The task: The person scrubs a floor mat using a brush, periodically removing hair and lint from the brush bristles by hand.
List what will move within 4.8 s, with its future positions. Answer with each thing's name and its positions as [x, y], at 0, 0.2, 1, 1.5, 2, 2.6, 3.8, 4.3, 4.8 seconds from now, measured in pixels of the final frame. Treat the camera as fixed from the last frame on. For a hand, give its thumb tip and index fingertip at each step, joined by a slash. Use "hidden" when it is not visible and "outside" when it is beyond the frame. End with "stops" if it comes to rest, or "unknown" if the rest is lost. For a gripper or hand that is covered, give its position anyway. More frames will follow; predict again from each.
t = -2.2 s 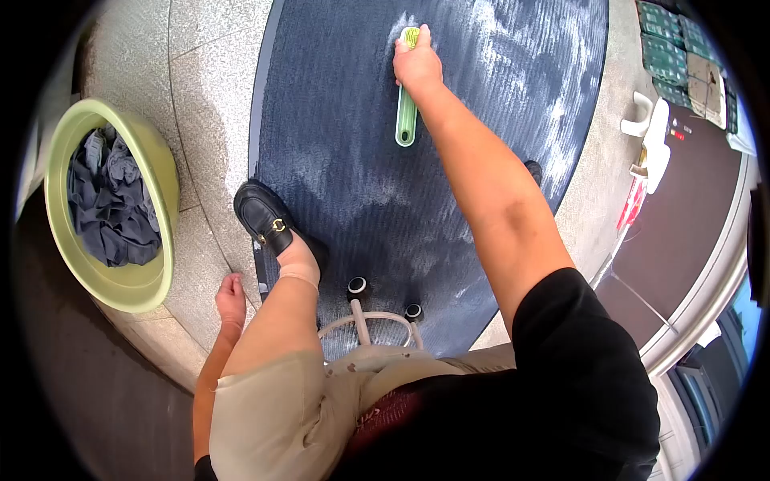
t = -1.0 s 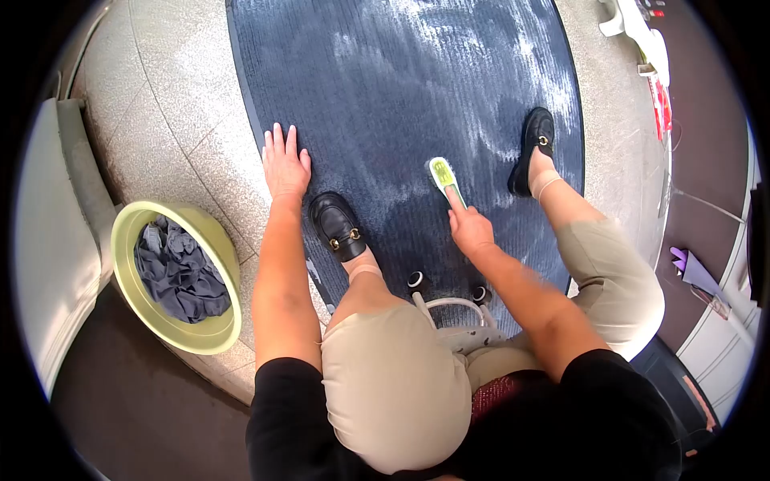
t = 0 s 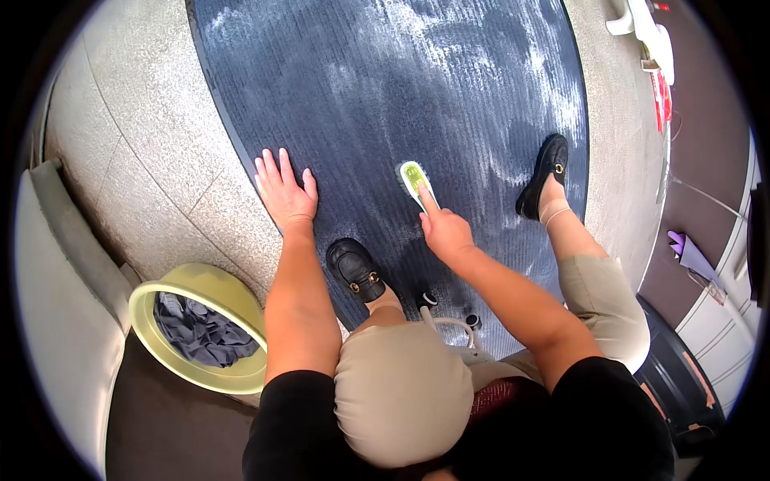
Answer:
green and white scrub brush: [422, 194] [390, 87] [446, 167] [455, 155] [462, 132] [474, 149] [491, 171] [494, 118] [501, 96]
right hand: [421, 208]/[419, 174] [395, 115]/[398, 84] [440, 170]/[441, 138] [447, 164]/[451, 134] [453, 142]/[462, 115] [464, 155]/[476, 125] [480, 169]/[495, 141] [484, 125]/[499, 99] [491, 85]/[503, 64]

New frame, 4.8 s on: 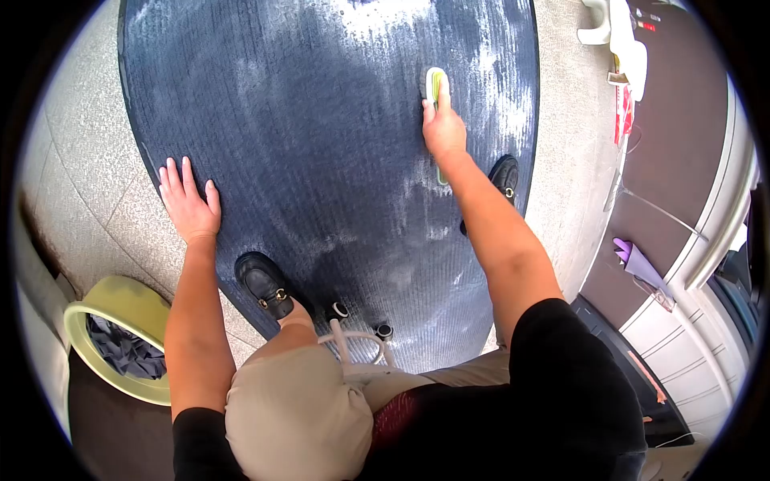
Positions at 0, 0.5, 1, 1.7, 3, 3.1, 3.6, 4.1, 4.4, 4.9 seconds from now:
green and white scrub brush: [437, 97] [438, 109] [446, 41] [463, 72] [375, 191] [367, 145] [325, 150] [303, 143] [296, 171] [268, 157]
right hand: [426, 84]/[446, 61] [425, 116]/[444, 92] [433, 56]/[450, 38] [453, 88]/[469, 64] [366, 197]/[374, 163] [358, 159]/[367, 124] [318, 167]/[323, 127] [294, 160]/[299, 120] [290, 178]/[292, 136] [261, 170]/[264, 125]

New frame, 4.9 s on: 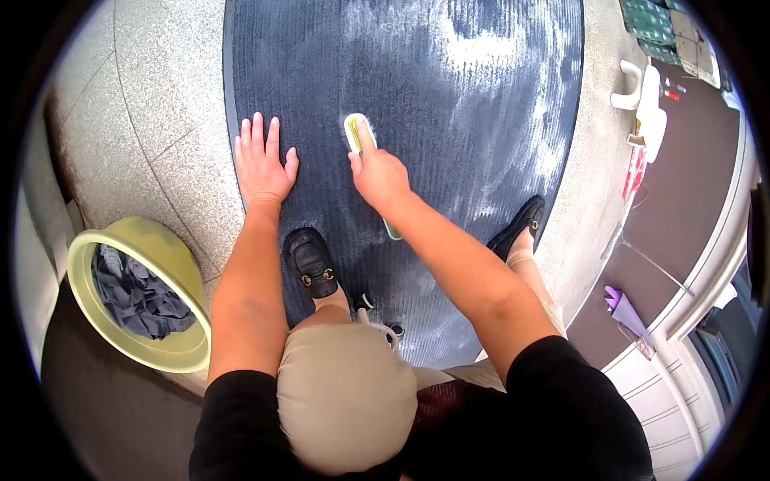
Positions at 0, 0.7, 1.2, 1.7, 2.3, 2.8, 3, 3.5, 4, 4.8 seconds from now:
green and white scrub brush: [362, 144] [363, 155] [351, 177] [330, 178] [285, 112] [261, 93] [258, 51] [292, 40] [317, 29] [377, 105]
right hand: [353, 153]/[364, 116] [356, 167]/[357, 130] [344, 190]/[343, 151] [324, 191]/[316, 153] [287, 132]/[275, 98] [264, 113]/[248, 82] [256, 77]/[255, 44] [285, 58]/[294, 25] [314, 48]/[326, 17] [373, 116]/[382, 79]

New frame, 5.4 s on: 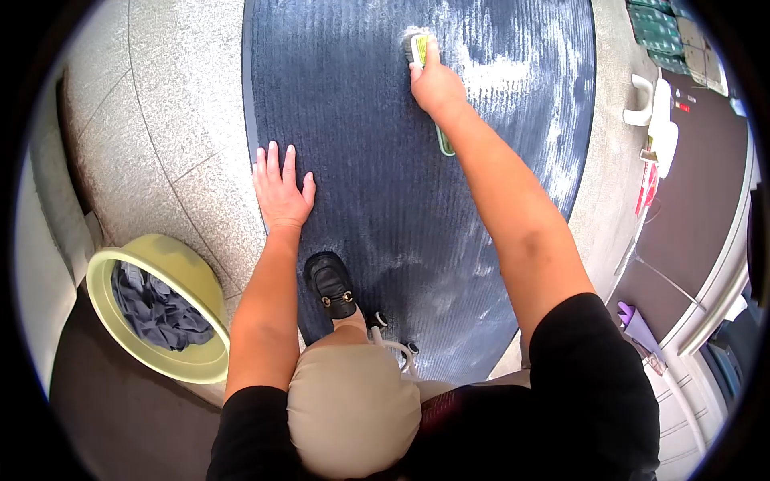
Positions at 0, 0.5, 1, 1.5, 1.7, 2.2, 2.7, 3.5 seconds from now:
green and white scrub brush: [423, 61] [438, 100] [450, 137] [460, 156] [477, 68] [494, 82] [481, 82] [477, 206]
right hand: [412, 76]/[430, 50] [430, 109]/[445, 80] [443, 148]/[459, 114] [450, 166]/[466, 133] [467, 65]/[489, 48] [484, 80]/[505, 63] [473, 83]/[493, 62] [466, 207]/[489, 184]

